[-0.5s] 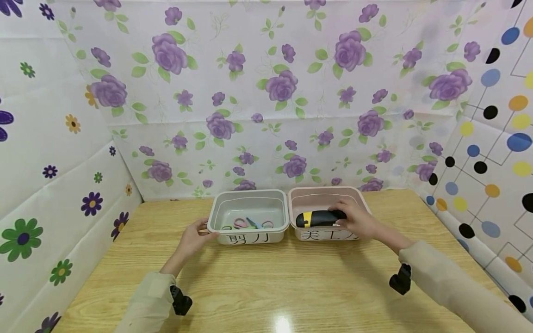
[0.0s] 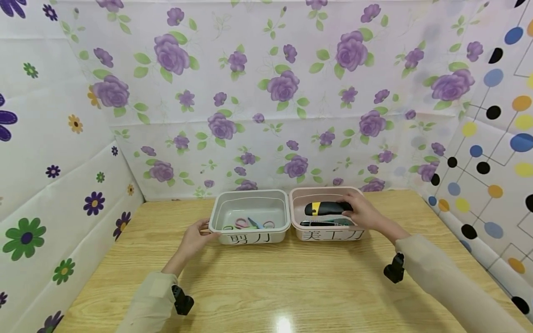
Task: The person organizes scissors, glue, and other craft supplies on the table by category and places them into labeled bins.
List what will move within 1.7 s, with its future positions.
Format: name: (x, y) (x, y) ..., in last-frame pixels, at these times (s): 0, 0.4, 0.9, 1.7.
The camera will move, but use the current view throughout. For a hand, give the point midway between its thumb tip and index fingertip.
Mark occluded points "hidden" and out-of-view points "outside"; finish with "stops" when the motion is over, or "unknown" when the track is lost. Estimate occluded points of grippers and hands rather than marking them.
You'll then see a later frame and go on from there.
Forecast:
black and yellow utility knife: (327, 208) (327, 208) (323, 211) (322, 218)

